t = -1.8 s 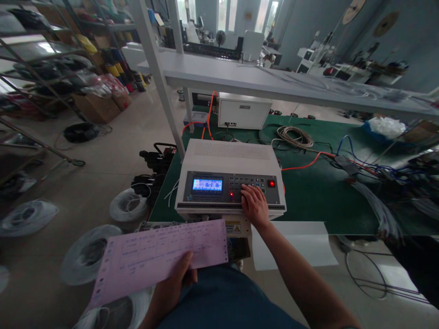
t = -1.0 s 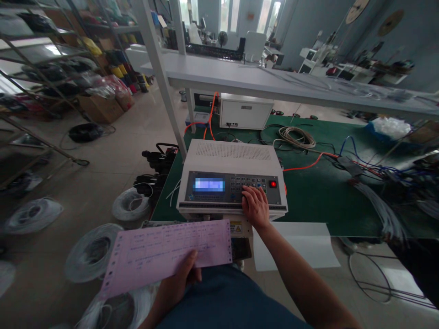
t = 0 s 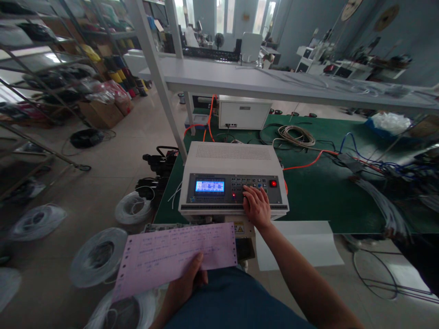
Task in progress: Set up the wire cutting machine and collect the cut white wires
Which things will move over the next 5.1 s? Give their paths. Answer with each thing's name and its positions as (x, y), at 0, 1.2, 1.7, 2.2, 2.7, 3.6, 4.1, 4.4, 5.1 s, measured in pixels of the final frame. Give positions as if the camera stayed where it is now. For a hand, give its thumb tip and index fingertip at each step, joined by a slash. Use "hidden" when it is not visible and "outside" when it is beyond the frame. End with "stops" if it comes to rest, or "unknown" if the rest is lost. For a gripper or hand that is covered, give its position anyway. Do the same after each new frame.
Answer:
right hand: (245, 200)/(242, 195) (245, 200)/(242, 195) (245, 199)/(242, 194) (245, 199)/(242, 194) (245, 198)/(242, 193) (234, 192)/(230, 187) (270, 207)/(268, 199) (264, 205)/(263, 198) (255, 206)/(253, 199)

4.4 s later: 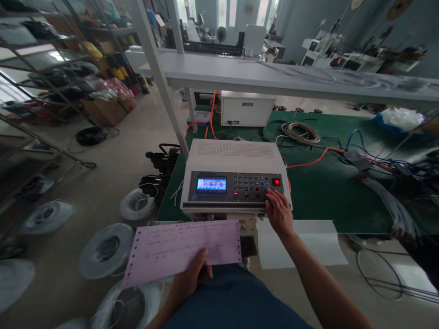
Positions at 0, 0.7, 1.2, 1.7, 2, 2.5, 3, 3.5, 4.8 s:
pink paper slip: (185, 251) (185, 252) (181, 253) (178, 253) (181, 250) (176, 256) (177, 255) (177, 252) (184, 252)
right hand: (267, 203)/(265, 196) (257, 204)/(255, 197) (237, 196)/(234, 191) (249, 197)/(248, 189) (265, 202)/(264, 195) (247, 197)/(244, 192) (236, 190)/(234, 185) (271, 204)/(270, 195) (267, 204)/(267, 196)

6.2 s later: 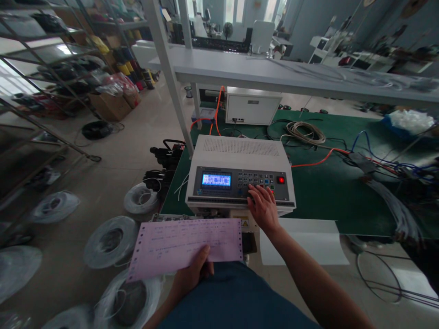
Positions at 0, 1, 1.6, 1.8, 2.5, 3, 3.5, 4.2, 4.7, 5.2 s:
pink paper slip: (188, 247) (196, 247) (193, 245) (194, 244) (197, 243) (197, 242) (191, 238) (188, 243) (188, 240) (199, 238)
cut white wire: hidden hidden hidden hidden hidden hidden hidden hidden (306, 247) (295, 258)
left hand: (209, 246)/(208, 277) (216, 247)/(214, 277) (214, 246)/(213, 275) (215, 245)/(214, 275) (217, 245)/(216, 274) (218, 244)/(218, 273) (213, 239)/(214, 262) (212, 241)/(213, 266) (211, 239)/(213, 263) (216, 241)/(219, 265)
right hand: (249, 200)/(248, 193) (249, 211)/(246, 199) (258, 210)/(256, 197) (259, 211)/(258, 198) (259, 211)/(258, 198) (264, 219)/(261, 207) (278, 233)/(275, 226) (255, 246)/(253, 247) (268, 229)/(264, 225) (266, 228)/(265, 228)

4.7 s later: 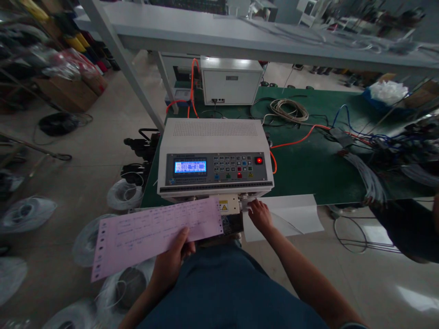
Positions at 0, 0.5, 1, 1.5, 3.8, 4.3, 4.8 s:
pink paper slip: (158, 234) (177, 229) (178, 228) (193, 225) (213, 136) stops
cut white wire: (285, 222) (276, 233) (267, 244) (270, 248) (260, 261) (292, 231) (151, 295)
left hand: (187, 229)/(190, 251) (193, 230)/(198, 252) (194, 230)/(199, 251) (199, 228)/(206, 247) unknown
right hand: (252, 210)/(248, 207) (250, 209)/(249, 210) (250, 209)/(250, 209) (254, 210)/(254, 210) (318, 199)/(316, 205) unknown

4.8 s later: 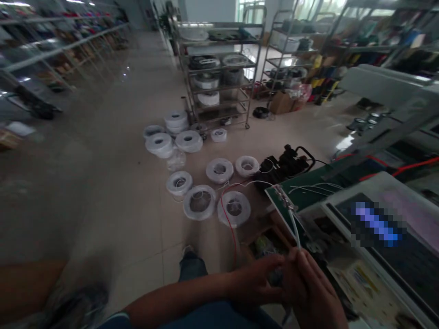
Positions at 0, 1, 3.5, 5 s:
cut white wire: (296, 236) (144, 173) (288, 92) (374, 77)
left hand: (288, 302)/(294, 268) (74, 181)/(78, 185) unknown
right hand: (303, 261)/(293, 261) (157, 172)/(161, 179) (296, 93)/(294, 97) unknown

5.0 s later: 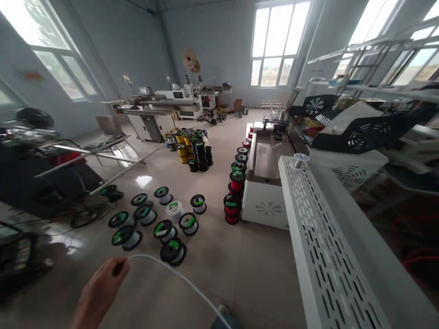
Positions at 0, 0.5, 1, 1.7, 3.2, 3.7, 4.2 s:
cut white wire: (193, 287) (221, 199) (239, 165) (249, 151) (254, 148) (255, 148) (251, 141)
left hand: (127, 263)/(127, 265) (203, 162)/(202, 165) (231, 143)/(231, 145) (253, 136)/(253, 137) unknown

